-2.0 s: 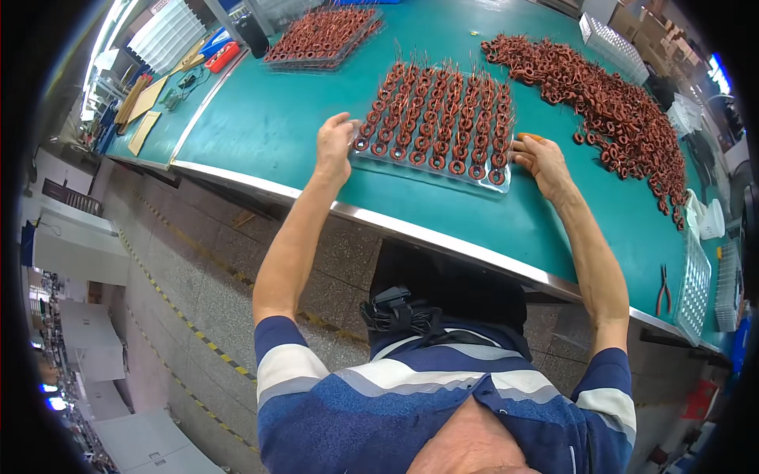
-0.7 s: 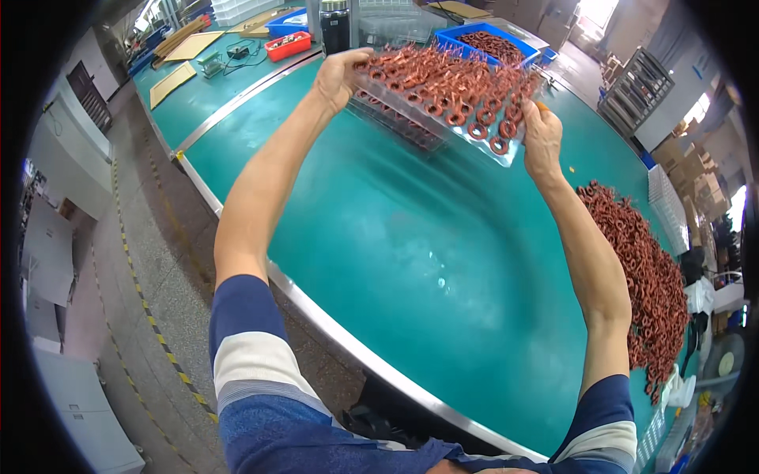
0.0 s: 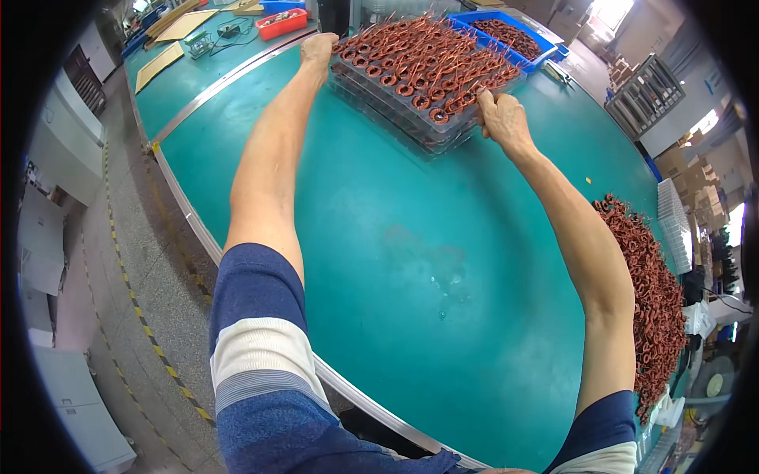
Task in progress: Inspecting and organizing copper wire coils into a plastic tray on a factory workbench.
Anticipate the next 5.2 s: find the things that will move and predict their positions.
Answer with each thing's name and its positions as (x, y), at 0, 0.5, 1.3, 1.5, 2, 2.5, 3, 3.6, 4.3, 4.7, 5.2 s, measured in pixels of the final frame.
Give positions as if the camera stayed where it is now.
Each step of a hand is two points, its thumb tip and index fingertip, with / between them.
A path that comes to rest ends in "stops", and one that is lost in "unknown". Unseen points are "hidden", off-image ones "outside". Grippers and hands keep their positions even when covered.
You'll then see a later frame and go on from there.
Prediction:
clear tray filled with copper coils: (421, 68) (443, 64) stops
clear plastic blister tray: (632, 463) (632, 463) (635, 467) (669, 450) (662, 417) (649, 418) (567, 353) (517, 303) stops
clear plastic blister tray: (632, 463) (632, 463) (636, 469) (669, 455) (664, 461) (667, 458) hidden (634, 468) (640, 456) stops
pile of copper wire coils: (650, 296) (650, 296) (650, 296) (650, 296) (650, 296) (650, 296) (650, 296) (650, 296) (637, 297) stops
left hand: (346, 35)/(345, 33) (277, 76)/(279, 69) (353, 171)/(358, 153) (528, 299)/(540, 286) outside outside (520, 435)/(521, 436) (460, 417)/(485, 404) (623, 248)/(616, 221) (628, 243)/(624, 226) (632, 258)/(626, 247)
right hand: (483, 90)/(489, 122) (555, 224)/(551, 211) (624, 468)/(625, 471) outside outside outside unknown

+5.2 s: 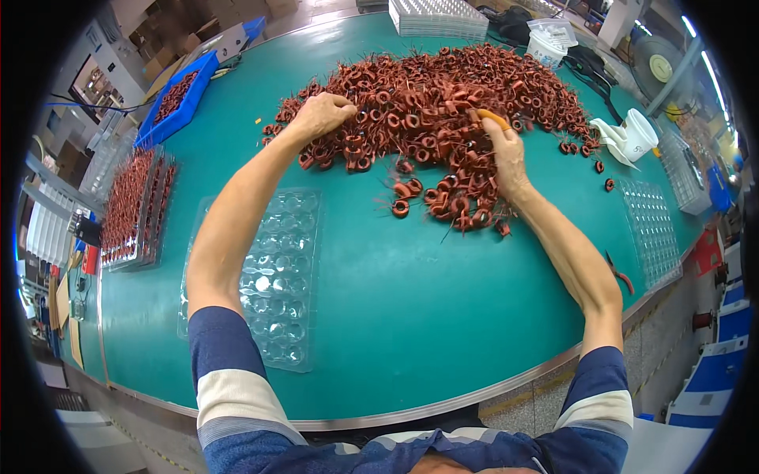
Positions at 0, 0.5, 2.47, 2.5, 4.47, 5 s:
clear plastic blister tray: (259, 277) (259, 277) (259, 277) (259, 277) (237, 322) (232, 305)
pile of copper wire coils: (429, 116) (420, 123) (419, 167) (414, 168) (429, 157) (429, 157)
copper wire ring coil: hidden hidden hidden hidden (352, 200) (363, 280)
left hand: (354, 109)/(350, 106) (287, 107)/(272, 105) (380, 110)/(376, 93) (378, 112)/(375, 95) (336, 378)/(308, 346) (273, 355)/(253, 322)
right hand: (488, 119)/(480, 112) (519, 109)/(523, 104) (414, 117)/(405, 103) (413, 120)/(405, 106) (351, 229)/(354, 215) (377, 272)/(371, 267)

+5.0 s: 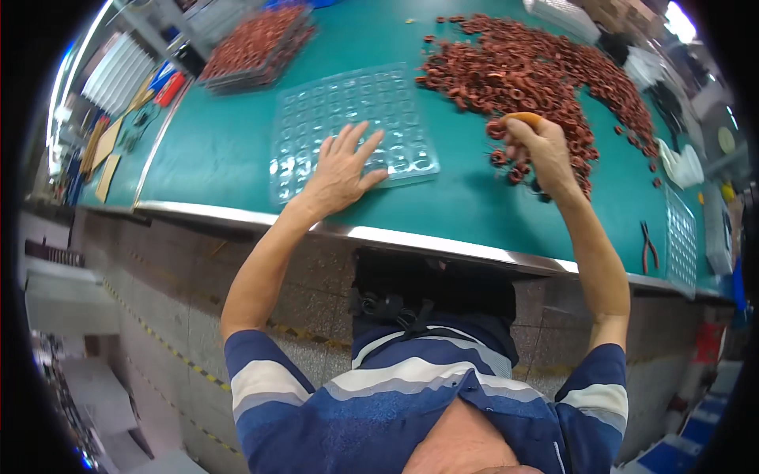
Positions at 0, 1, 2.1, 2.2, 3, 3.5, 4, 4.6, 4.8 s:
clear plastic blister tray: (350, 128) (377, 154) stops
copper wire ring coil: (497, 128) (453, 179) (477, 201) (491, 206) (468, 202) (456, 192) (460, 201) (466, 210) (468, 218)
left hand: (379, 172)/(377, 137) (405, 206)/(406, 173) (479, 204)/(478, 202) (491, 202)/(499, 201) (481, 214)/(483, 197) (468, 200)/(473, 181) (473, 210)/(477, 201) (475, 216)/(481, 211) (478, 223)/(484, 219)
right hand: (514, 122)/(504, 125) (465, 167)/(450, 178) (500, 201)/(496, 195) (508, 198)/(505, 194) (485, 206)/(497, 197) (491, 193)/(468, 195) (494, 194)/(495, 191) (488, 213)/(485, 212) (492, 213)/(488, 212)

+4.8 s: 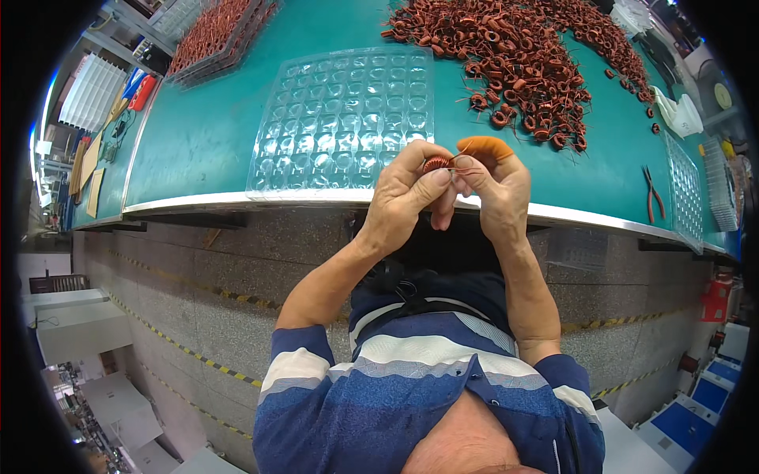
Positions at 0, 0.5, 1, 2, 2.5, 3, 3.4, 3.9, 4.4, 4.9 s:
copper wire ring coil: (435, 166) (442, 174) (449, 163) (422, 166) (397, 165) (297, 122) (252, 70) (269, 59) (274, 66) (274, 66)
left hand: (444, 169)/(452, 166) (445, 173)/(454, 171) (450, 168)/(449, 143) (439, 180)/(422, 153) (416, 163)/(420, 149) (338, 132)/(328, 106) (166, 453)/(156, 473) (207, 450)/outside (335, 190)/(322, 133) (400, 187)/(390, 145)
right hand: (461, 158)/(458, 159) (464, 167)/(462, 156) (474, 159)/(461, 163) (448, 152)/(445, 162) (441, 142)/(430, 139) (368, 84)/(372, 92) (297, 48)/(303, 50) (291, 49)/(293, 50) (301, 37)/(313, 29) (480, 78)/(479, 58)

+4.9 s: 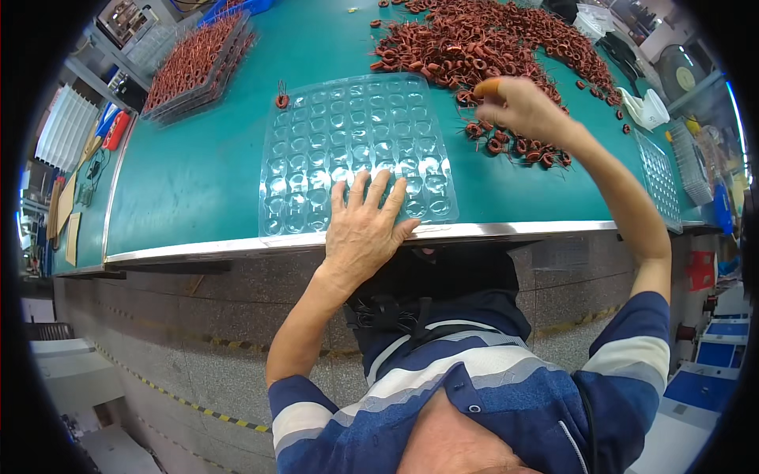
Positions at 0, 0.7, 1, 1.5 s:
copper wire ring coil: hidden (514, 88) (493, 107) (480, 130)
left hand: (414, 222)/(401, 182) (463, 129)/(457, 118) (485, 101)/(496, 110) (492, 140)/(490, 122)
right hand: (479, 109)/(475, 88) (514, 77)/(510, 76) (503, 90)/(489, 93) (498, 110)/(482, 125)

